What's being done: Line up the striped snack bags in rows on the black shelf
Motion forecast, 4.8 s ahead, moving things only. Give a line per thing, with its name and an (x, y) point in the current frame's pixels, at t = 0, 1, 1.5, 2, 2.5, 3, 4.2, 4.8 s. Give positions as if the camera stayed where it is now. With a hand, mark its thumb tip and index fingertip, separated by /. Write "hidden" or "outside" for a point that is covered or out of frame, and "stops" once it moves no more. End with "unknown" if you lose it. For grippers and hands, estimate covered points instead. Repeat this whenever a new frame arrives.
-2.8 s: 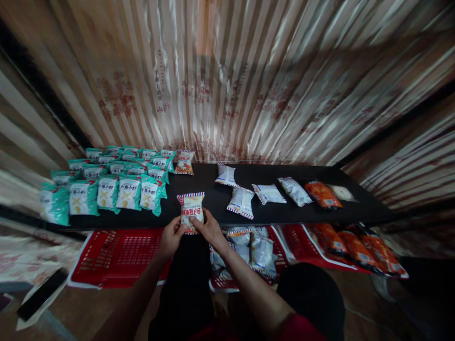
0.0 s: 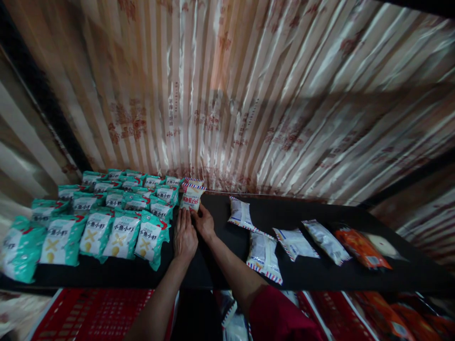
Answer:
striped-edge white snack bag: (299, 338) (299, 338) (299, 338) (299, 338) (299, 338) (299, 338) (292, 339) outside
left hand: (191, 226)/(190, 211) (190, 225)/(190, 209) (190, 225)/(191, 210) (191, 226)/(192, 209) (192, 228)/(195, 216) (209, 251)/(216, 244) outside outside

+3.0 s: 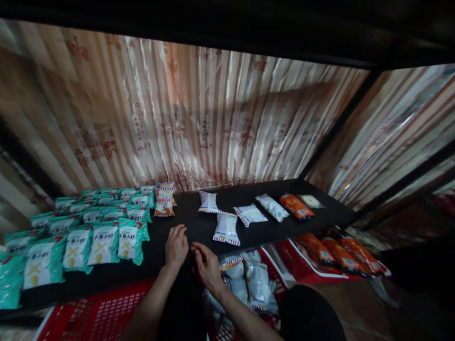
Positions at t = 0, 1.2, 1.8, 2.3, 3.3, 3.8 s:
striped-edge white snack bag: (259, 282) (259, 286) (248, 297) (245, 320) (241, 317) (228, 313)
left hand: (181, 236)/(187, 230) (228, 326)/(232, 319) (232, 305)/(228, 297) (236, 322)/(235, 312) (218, 305)/(218, 294) (225, 318)/(221, 305)
right hand: (197, 251)/(191, 245) (259, 291)/(267, 283) (245, 304)/(256, 291) (254, 325)/(257, 311) (247, 306)/(241, 302) (238, 305)/(237, 306)

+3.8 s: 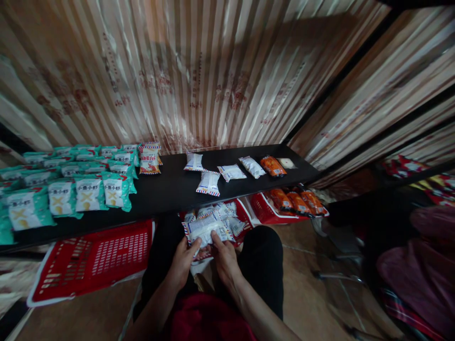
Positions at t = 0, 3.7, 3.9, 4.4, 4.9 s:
striped-edge white snack bag: (204, 233) (164, 241) (154, 229) (146, 205) (145, 196)
left hand: (203, 239)/(201, 234) (171, 216)/(173, 217) (158, 205)/(160, 207) (150, 202)/(156, 202) (151, 196)/(153, 198)
right hand: (214, 232)/(213, 233) (177, 232)/(176, 234) (169, 221)/(170, 225) (162, 202)/(162, 209) (156, 203)/(158, 203)

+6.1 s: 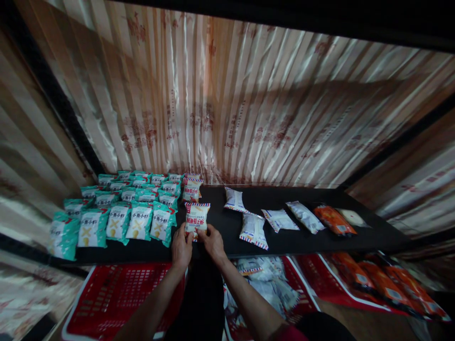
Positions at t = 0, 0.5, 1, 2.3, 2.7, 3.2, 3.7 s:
striped-edge white snack bag: (196, 220) (193, 208) (190, 200) stops
left hand: (189, 232)/(186, 223) (191, 234)/(191, 220) (188, 228)/(189, 213) (189, 226)/(187, 211) stops
right hand: (200, 231)/(200, 228) (197, 218)/(198, 216) (193, 212)/(194, 209) (197, 195)/(194, 194) (198, 194)/(193, 193) (201, 192)/(197, 190) (202, 188)/(195, 188)

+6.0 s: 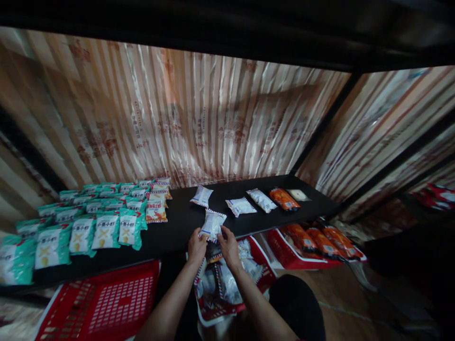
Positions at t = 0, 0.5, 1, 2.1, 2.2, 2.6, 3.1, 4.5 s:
striped-edge white snack bag: (212, 224) (206, 237) (205, 245) (203, 258) stops
right hand: (220, 234)/(219, 227) (213, 249)/(213, 239) (215, 252)/(215, 247) (206, 250)/(208, 251) (206, 251)/(209, 252) (204, 252)/(209, 253) (205, 253)/(210, 255) (210, 250)/(213, 236)

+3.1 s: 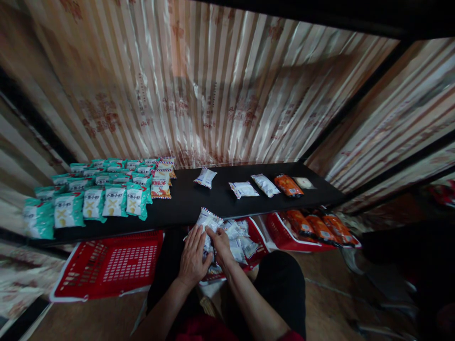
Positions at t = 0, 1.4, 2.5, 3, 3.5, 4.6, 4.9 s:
striped-edge white snack bag: (206, 229) (207, 230) (205, 243) (205, 248) (207, 244) (201, 229) (194, 223)
left hand: (209, 253)/(207, 233) (199, 242)/(209, 232) (205, 236)/(205, 237) (205, 235)/(205, 239) (203, 234)/(201, 227) (197, 233)/(195, 228) (190, 226)/(189, 222)
right hand: (206, 227)/(211, 229) (212, 225)/(215, 212) (203, 243)/(201, 234) (205, 241)/(204, 240) (212, 233)/(209, 233) (211, 220)/(204, 223) (202, 223)/(198, 222)

